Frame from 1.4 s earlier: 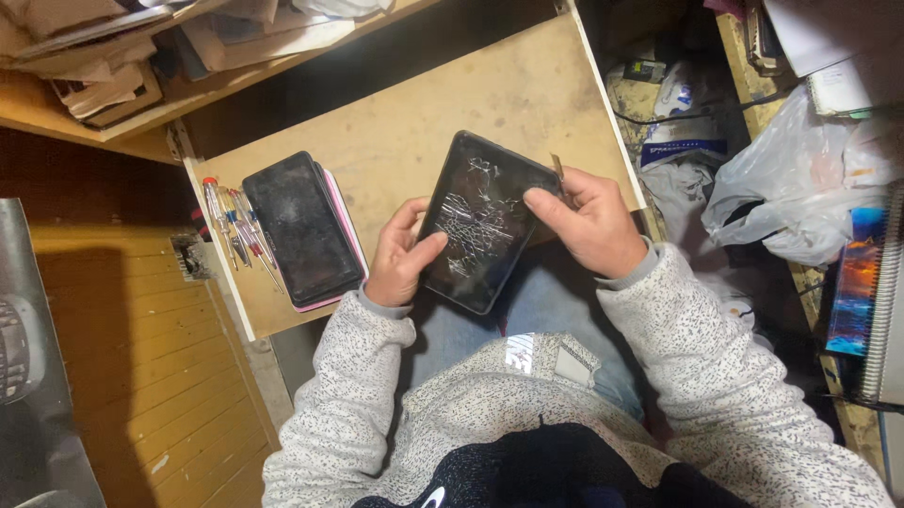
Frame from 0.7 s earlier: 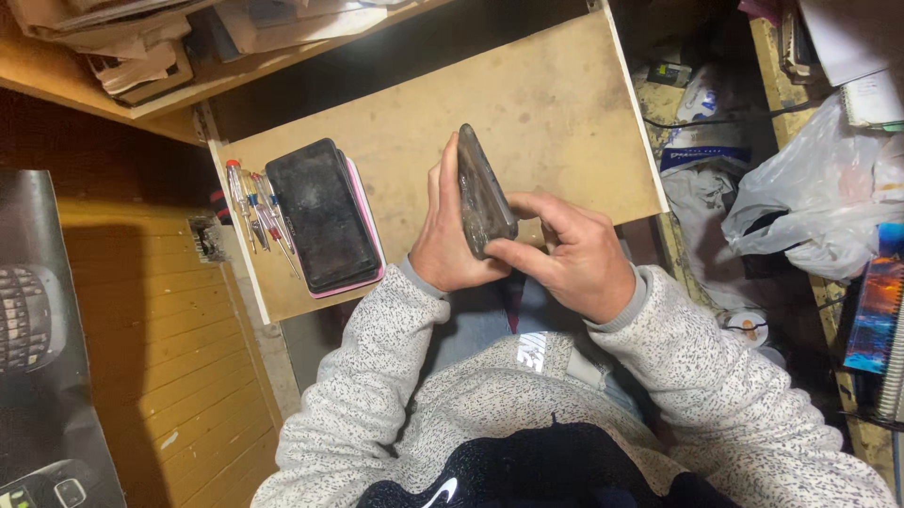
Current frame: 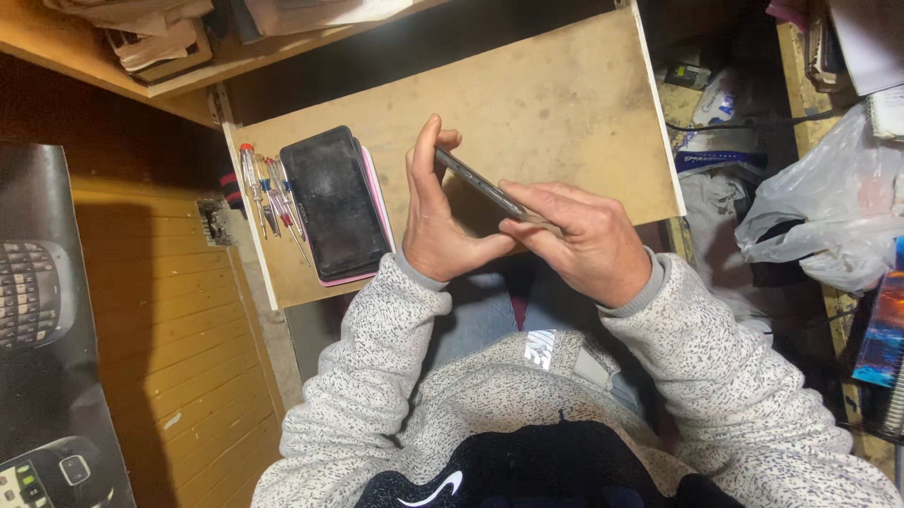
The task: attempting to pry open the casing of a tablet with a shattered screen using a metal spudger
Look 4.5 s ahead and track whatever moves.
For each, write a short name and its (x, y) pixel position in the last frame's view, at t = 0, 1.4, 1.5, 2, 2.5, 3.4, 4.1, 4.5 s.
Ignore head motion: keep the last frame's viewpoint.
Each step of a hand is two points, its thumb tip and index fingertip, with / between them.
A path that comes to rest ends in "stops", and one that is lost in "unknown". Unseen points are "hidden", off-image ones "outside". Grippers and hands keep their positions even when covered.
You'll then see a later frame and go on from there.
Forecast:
black tablet with shattered screen: (483, 190) (448, 209) (446, 207) (460, 201) (440, 193) (447, 191) (470, 165) (490, 157)
thin metal spudger: (544, 226) (522, 233) (521, 228) (524, 236) (523, 224) (505, 191) (524, 160) (540, 153)
left hand: (526, 230)/(432, 116) (478, 263)/(386, 124) (485, 256)/(388, 126) (504, 254)/(418, 176) (497, 209)/(418, 143) (509, 204)/(422, 151) (522, 185)/(448, 118) (532, 176)/(470, 115)
right hand: (509, 220)/(498, 188) (494, 254)/(491, 212) (502, 246)/(496, 211) (518, 234)/(511, 233) (517, 226)/(509, 220) (503, 188)/(482, 172) (524, 168)/(493, 160) (541, 169)/(505, 149)

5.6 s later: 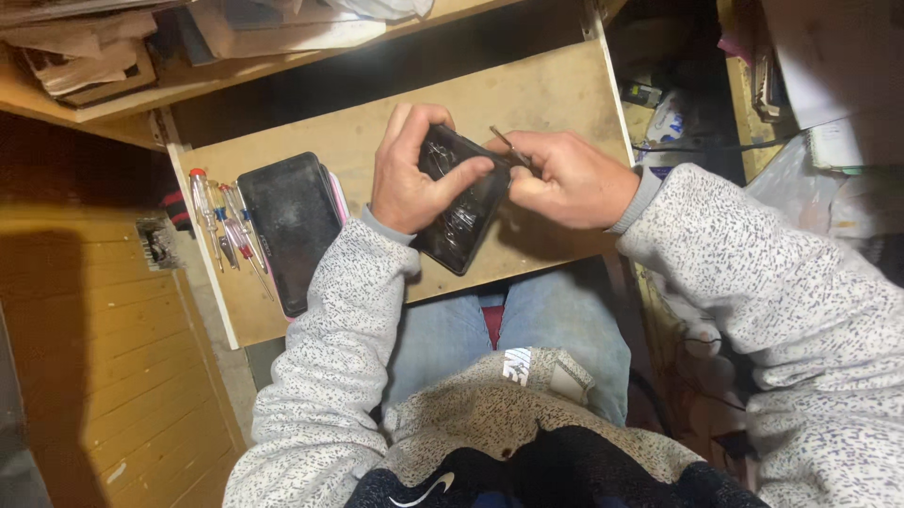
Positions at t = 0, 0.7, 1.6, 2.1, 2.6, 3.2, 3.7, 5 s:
black tablet with shattered screen: (460, 202) (456, 243) (462, 249) (457, 241) (455, 228) (442, 208) (440, 203) (431, 190)
thin metal spudger: (517, 154) (502, 184) (511, 230) (508, 212) (501, 206) (489, 213) (480, 211) (485, 227)
left hand: (491, 162)/(450, 126) (482, 183)/(434, 169) (483, 184)/(443, 181) (485, 189)/(438, 149) (484, 187)/(436, 160) (464, 151)/(419, 143) (463, 150)/(420, 140) (451, 126)/(414, 133)
right hand: (509, 174)/(483, 165) (493, 216)/(480, 213) (497, 243)/(483, 237) (493, 236)/(478, 219) (496, 231)/(495, 226) (485, 241)/(484, 238) (488, 239)/(482, 229) (492, 256)/(459, 218)

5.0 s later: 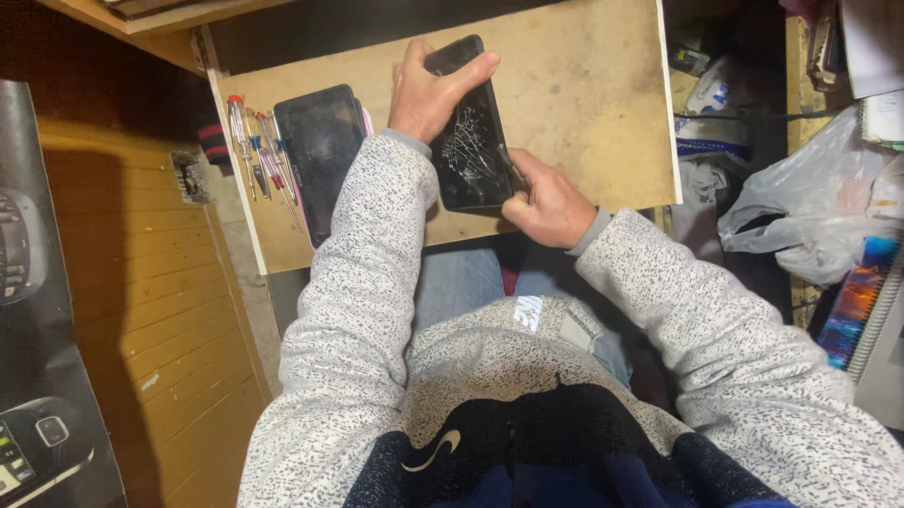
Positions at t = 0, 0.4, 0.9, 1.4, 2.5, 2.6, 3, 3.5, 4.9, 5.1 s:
black tablet with shattered screen: (466, 127) (464, 125) (462, 123) (460, 132) (448, 137) (448, 132) (459, 134) (461, 144) (444, 128) (442, 126)
thin metal spudger: (516, 172) (536, 175) (529, 179) (503, 188) (505, 197) (503, 196) (512, 197) (515, 207) (502, 188) (501, 184)
left hand: (493, 58)/(454, 67) (471, 43)/(441, 64) (440, 28)/(418, 54) (431, 37)/(417, 66) (396, 51)/(414, 86) (393, 48)/(404, 77) (401, 51)/(415, 88) (456, 79)/(388, 87) (419, 67)/(390, 77) (413, 55)/(388, 73)
right hand: (520, 201)/(491, 162) (527, 196)/(498, 147) (515, 187)/(511, 187) (507, 206)/(492, 166) (511, 206)/(494, 170) (508, 204)/(498, 166) (518, 205)/(505, 156) (509, 213)/(510, 191) (504, 195)/(493, 147) (505, 196)/(491, 143)

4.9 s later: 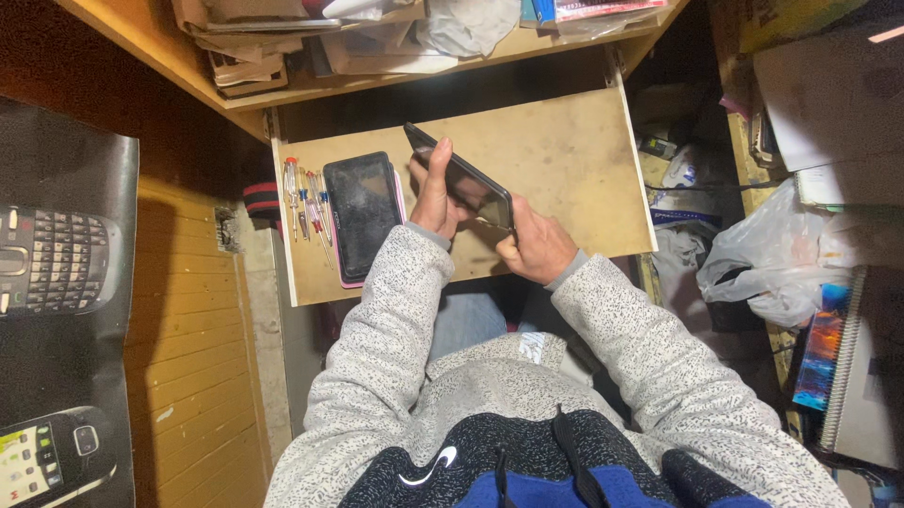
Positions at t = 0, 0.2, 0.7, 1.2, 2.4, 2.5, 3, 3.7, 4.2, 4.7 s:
black tablet with shattered screen: (465, 181) (464, 178) (472, 184) (468, 174) (516, 173) (515, 173) (508, 176) (492, 187) (473, 189) (460, 188)
thin metal spudger: (508, 231) (508, 228) (517, 235) (515, 228) (546, 221) (543, 223) (564, 211) (538, 207) (513, 219) (488, 234)
left hand: (452, 133)/(422, 145) (450, 125)/(422, 142) (458, 131)/(424, 150) (450, 118)/(424, 144) (548, 204)/(529, 147) (546, 205)/(527, 149) (551, 173)/(514, 150) (495, 156)/(478, 154) (471, 163)/(455, 159) (454, 165)/(440, 152)
right hand: (511, 238)/(502, 199) (511, 239)/(500, 196) (515, 243)/(505, 199) (515, 235)/(502, 187) (539, 240)/(537, 193) (534, 242)/(532, 200) (556, 225)/(537, 179) (529, 210)/(512, 171) (500, 215)/(486, 184) (482, 236)/(479, 223)

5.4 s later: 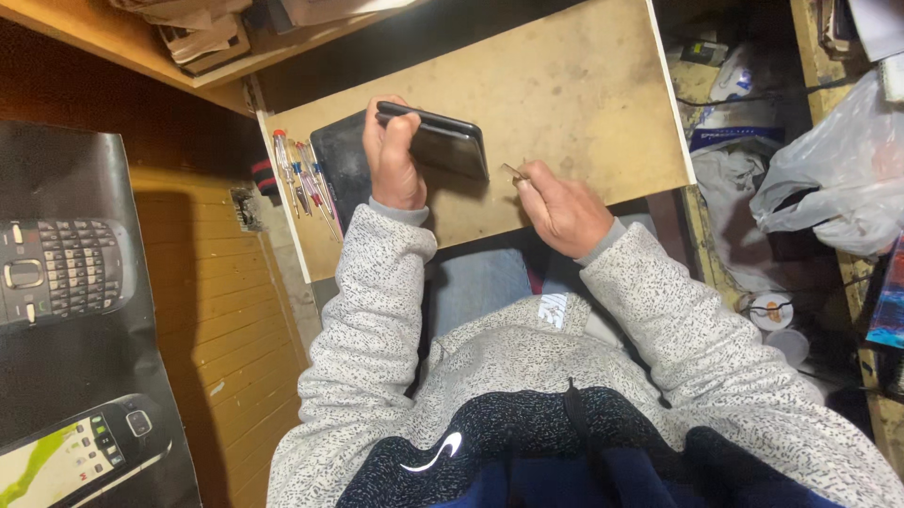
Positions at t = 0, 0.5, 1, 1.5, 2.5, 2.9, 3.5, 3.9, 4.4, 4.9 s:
black tablet with shattered screen: (441, 144) (428, 134) (425, 132) (427, 126) (435, 141) (427, 140) (396, 152) (408, 157) (420, 160) (427, 168)
thin metal spudger: (518, 175) (501, 163) (494, 163) (491, 165) (487, 117) (478, 125) (448, 160) (489, 171) (515, 203) (526, 207)
left hand: (414, 115)/(406, 115) (381, 96)/(376, 107) (380, 91)/(377, 96) (394, 79)/(388, 90) (414, 102)/(413, 103) (399, 128)/(401, 80) (370, 137)/(377, 109) (316, 137)/(339, 112) (323, 135)/(354, 115) (342, 156)/(362, 115)
right hand: (523, 188)/(515, 180) (501, 172)/(497, 158) (499, 171)/(500, 167) (498, 172)/(508, 174) (465, 131)/(451, 121) (463, 124)/(452, 114) (443, 205)/(428, 150) (467, 185)/(468, 164) (483, 190)/(484, 175) (492, 201)/(495, 181)

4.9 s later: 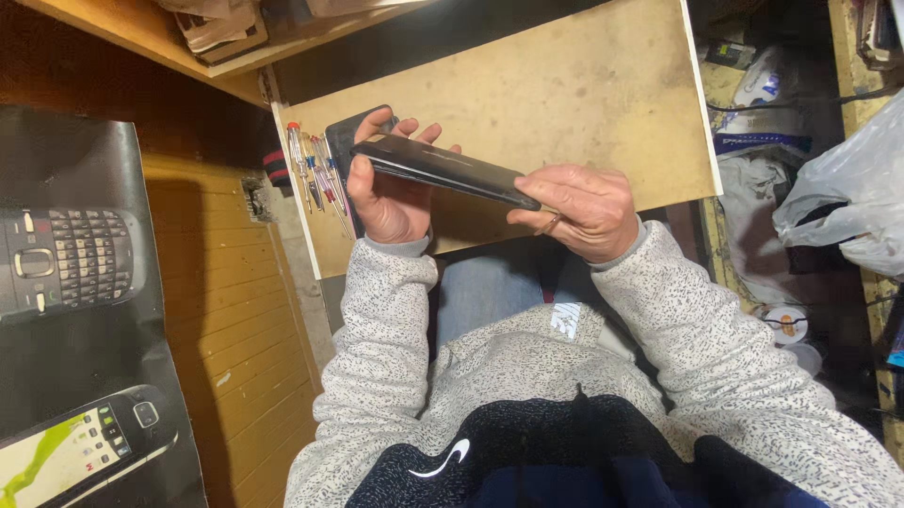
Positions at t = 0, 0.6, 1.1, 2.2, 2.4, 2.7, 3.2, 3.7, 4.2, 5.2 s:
black tablet with shattered screen: (446, 171) (452, 167) (464, 161) (480, 159) (488, 160) (512, 184) (536, 179) (526, 182) (503, 138) (498, 135)
thin metal spudger: (548, 216) (562, 194) (573, 188) (579, 187) (567, 155) (524, 111) (526, 93) (522, 91) (631, 86) (594, 193)
left hand: (359, 155)/(381, 112) (368, 147)/(386, 128) (398, 110)/(409, 127) (424, 96)/(439, 108) (447, 100)/(443, 108) (510, 115)/(489, 87) (515, 119)/(502, 80) (513, 134)/(487, 81) (512, 136)/(485, 84) (518, 131)/(471, 103)
right hand: (512, 208)/(517, 188) (518, 194)/(520, 177) (531, 195)/(530, 181) (545, 201)/(541, 188) (535, 170)/(524, 154) (500, 152)/(486, 90) (532, 145)/(504, 95) (516, 148)/(498, 95) (608, 41)/(591, 68) (564, 184)/(552, 176)

